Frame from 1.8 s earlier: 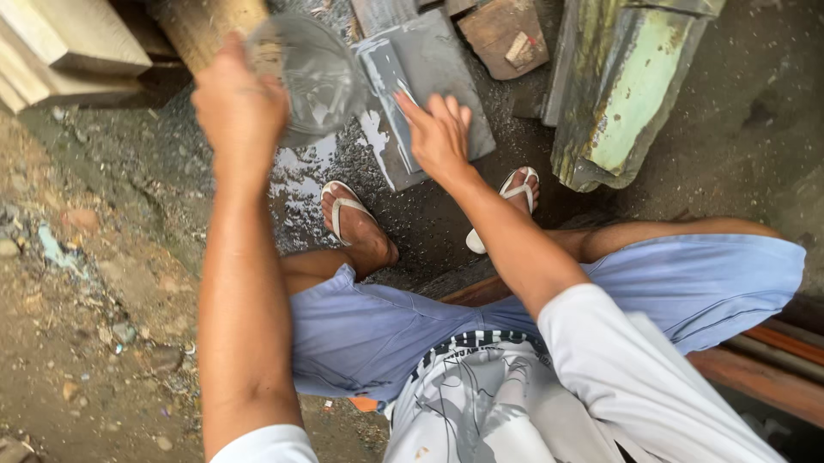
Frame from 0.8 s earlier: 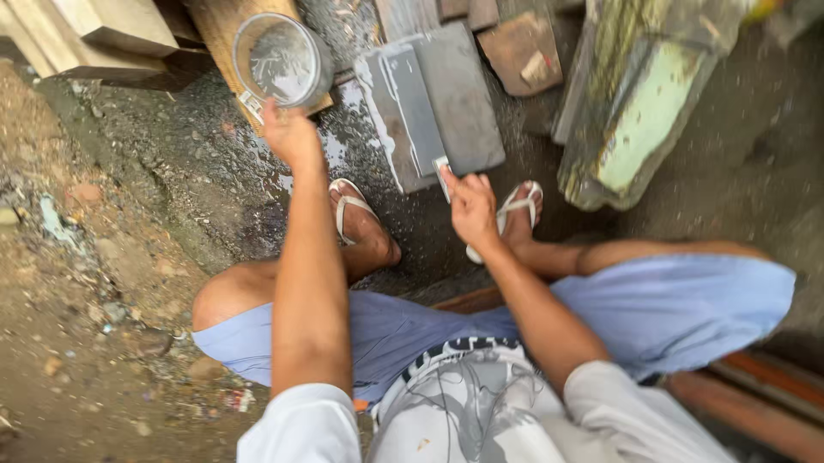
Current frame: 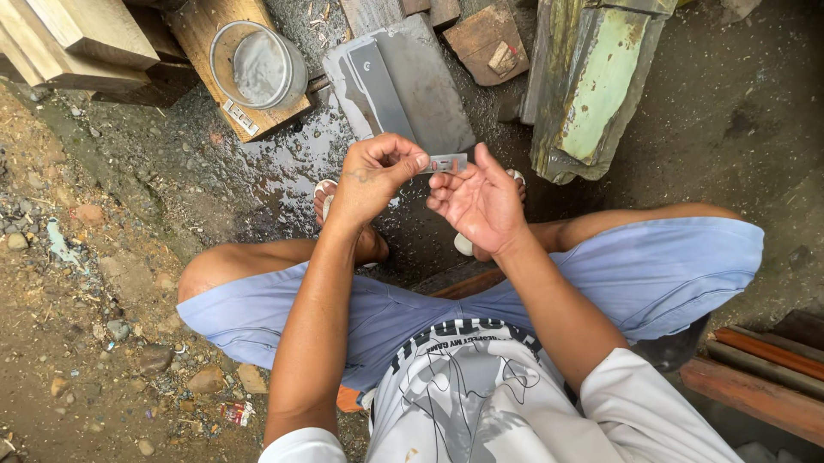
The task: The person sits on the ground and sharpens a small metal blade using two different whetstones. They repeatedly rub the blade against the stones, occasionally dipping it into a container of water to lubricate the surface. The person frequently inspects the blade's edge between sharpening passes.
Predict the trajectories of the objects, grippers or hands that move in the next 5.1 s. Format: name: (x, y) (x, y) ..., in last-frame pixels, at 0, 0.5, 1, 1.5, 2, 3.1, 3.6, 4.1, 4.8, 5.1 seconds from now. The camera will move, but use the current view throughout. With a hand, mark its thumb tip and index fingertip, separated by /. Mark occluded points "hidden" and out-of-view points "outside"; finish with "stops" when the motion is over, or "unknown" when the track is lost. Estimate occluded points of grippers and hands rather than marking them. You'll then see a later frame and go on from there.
small slotted metal blade: (444, 163) (453, 170) (438, 161) (420, 132) (401, 119) (409, 149) hidden hidden hidden (389, 87)
left hand: (428, 161)/(427, 161) (429, 171)/(430, 173) (427, 189)/(421, 154) (394, 126)/(403, 98) (399, 112)/(407, 104) (400, 115)/(411, 112) (391, 98)/(394, 94) (395, 94)/(400, 87) (400, 115)/(402, 111) (393, 104)/(397, 102)
right hand: (486, 156)/(456, 174) (464, 166)/(450, 171) (456, 165)/(455, 163) (414, 142)/(415, 134) (411, 137)/(416, 122) (411, 135)/(408, 101) (413, 141)/(408, 107) (413, 123)/(408, 93) (408, 133)/(405, 103) (410, 139)/(407, 111)

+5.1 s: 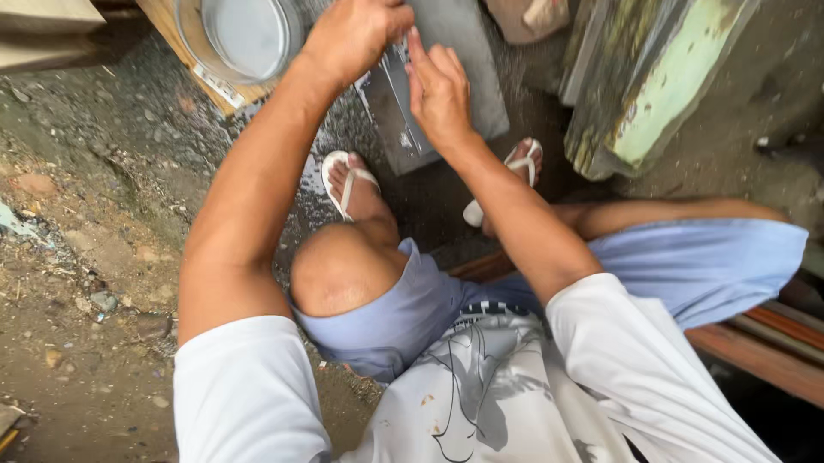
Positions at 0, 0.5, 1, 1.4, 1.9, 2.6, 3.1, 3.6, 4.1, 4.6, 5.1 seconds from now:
small slotted metal blade: (400, 51) hidden hidden hidden hidden (395, 27) (416, 110) (404, 69) (392, 26) (405, 74) (418, 119)
left hand: (403, 71)/(407, 68) (403, 91)/(410, 88) (403, 79)/(410, 72) (401, 76)/(405, 66) (400, 51)/(402, 48) (401, 45)/(403, 39) (404, 81)/(408, 79) (416, 94)/(415, 91) (395, 53)/(397, 49) (402, 74)/(406, 68) (400, 82)/(410, 77)
right hand: (426, 119)/(425, 88) (432, 119)/(424, 82) (433, 110)/(422, 70) (424, 97)/(413, 53) (429, 91)/(427, 59) (429, 96)/(415, 57) (428, 112)/(420, 76) (435, 124)/(431, 89) (412, 71)/(407, 28) (430, 105)/(421, 64) (424, 109)/(421, 74)

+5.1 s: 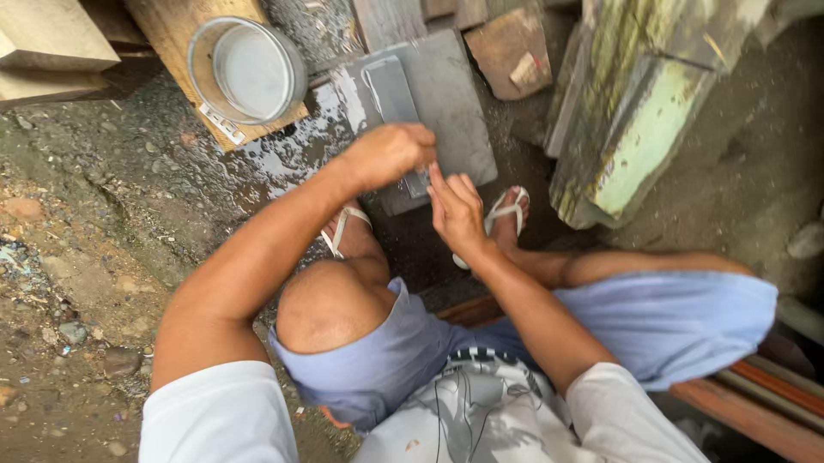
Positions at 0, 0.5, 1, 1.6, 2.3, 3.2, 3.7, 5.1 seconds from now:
clear plastic water container: (247, 71) (247, 71) (247, 71) (247, 71) (247, 71) (375, 140) (405, 171) (251, 130)
small slotted metal blade: (424, 176) (416, 130) (407, 76) (410, 170) (439, 167) (421, 174) (413, 181) (483, 252)
left hand: (407, 144)/(416, 140) (413, 152)/(419, 146) (405, 47)/(409, 29) (390, 165)/(389, 156) (261, 117)/(249, 101) (325, 209)/(328, 199) (394, 247)/(387, 232) (266, 157)/(257, 150)
right hand: (429, 168)/(427, 138) (426, 158)/(423, 135) (425, 81)/(422, 47) (426, 189)/(391, 176) (447, 163)/(442, 161) (420, 168)/(418, 162) (408, 172)/(403, 164) (510, 255)/(513, 250)

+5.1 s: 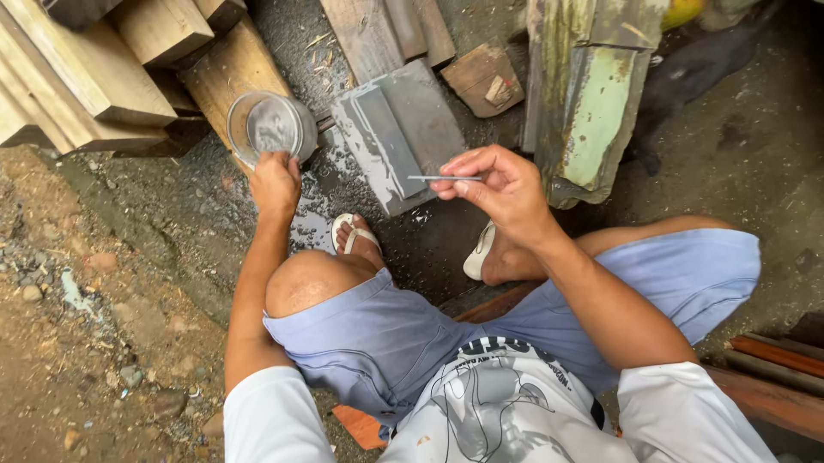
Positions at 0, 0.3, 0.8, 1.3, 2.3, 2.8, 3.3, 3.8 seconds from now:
clear plastic water container: (272, 130) (281, 141) (294, 123) stops
small slotted metal blade: (444, 177) (459, 179) (496, 169) (481, 170) (476, 160) (476, 163) (463, 167) (456, 160)
left hand: (284, 153)/(278, 148) (291, 159)/(286, 144) (460, 172)/(450, 158) (476, 168)/(484, 164) (435, 149)/(469, 149) (472, 173)/(470, 157) (463, 171)/(458, 158) (454, 167)/(450, 157)
right hand: (469, 178)/(469, 171) (485, 191)/(484, 182) (505, 170)/(505, 160) (495, 179)/(496, 172) (490, 169)/(491, 158) (491, 172)/(491, 159) (486, 172)/(491, 159) (479, 166)/(484, 155)

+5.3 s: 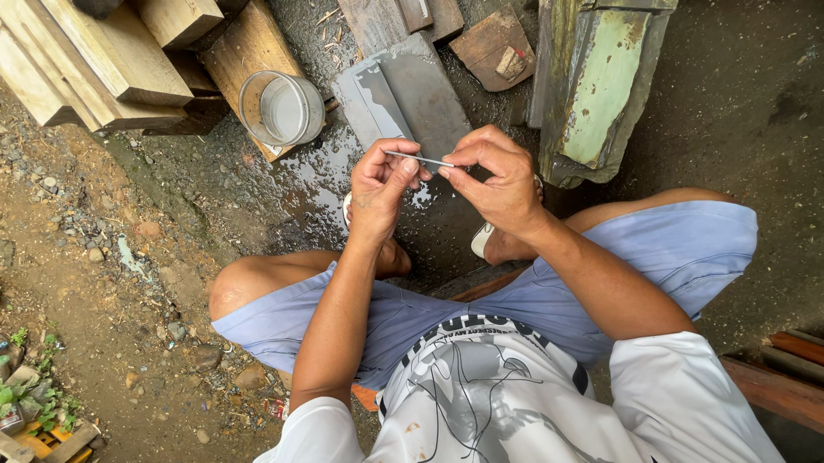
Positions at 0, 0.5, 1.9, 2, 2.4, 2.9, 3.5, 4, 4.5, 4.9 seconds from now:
small slotted metal blade: (420, 158) (420, 160) (422, 163) (424, 165) (427, 165) (423, 168) (422, 162) (448, 193) (458, 306) (460, 338)
left hand: (415, 163)/(415, 149) (416, 163)/(418, 152) (414, 163)/(415, 157) (415, 165)/(415, 158) (414, 164)/(418, 155) (430, 160)/(424, 148) (431, 156)/(422, 140) (430, 194)/(429, 178) (440, 298)/(441, 284) (450, 323)/(451, 312)
right hand: (444, 170)/(449, 161) (445, 171)/(451, 160) (450, 175)/(456, 167) (450, 175)/(457, 167) (447, 176)/(454, 168) (446, 178)/(453, 172) (443, 177)/(450, 167) (471, 206)/(474, 198) (506, 312)/(482, 312) (492, 343)/(473, 339)

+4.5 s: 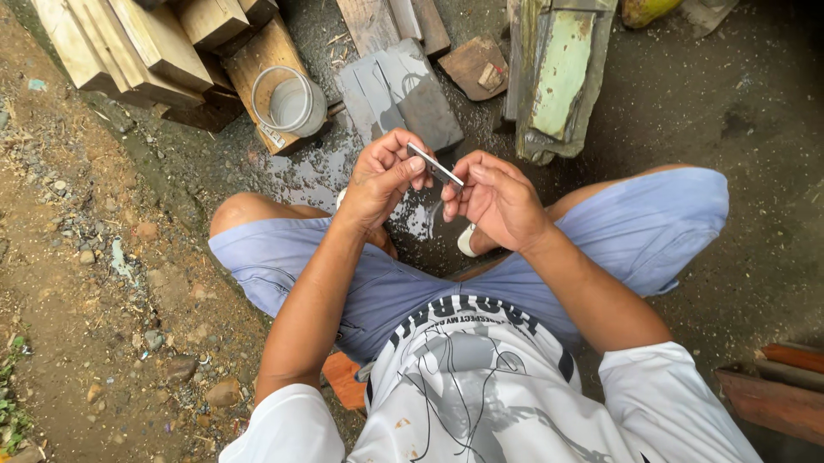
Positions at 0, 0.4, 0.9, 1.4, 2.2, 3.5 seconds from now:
small slotted metal blade: (435, 166) (438, 189) (442, 175) (459, 152) (447, 128) (556, 83)
left hand: (419, 157)/(421, 148) (429, 173)/(429, 165) (431, 169)/(432, 158) (447, 147)/(452, 139) (335, 73)/(338, 89) (541, 43)/(547, 63)
right hand: (476, 165)/(456, 171) (465, 185)/(449, 188) (465, 184)/(450, 180) (472, 158)/(451, 157) (462, 132)/(437, 126) (543, 96)/(545, 88)

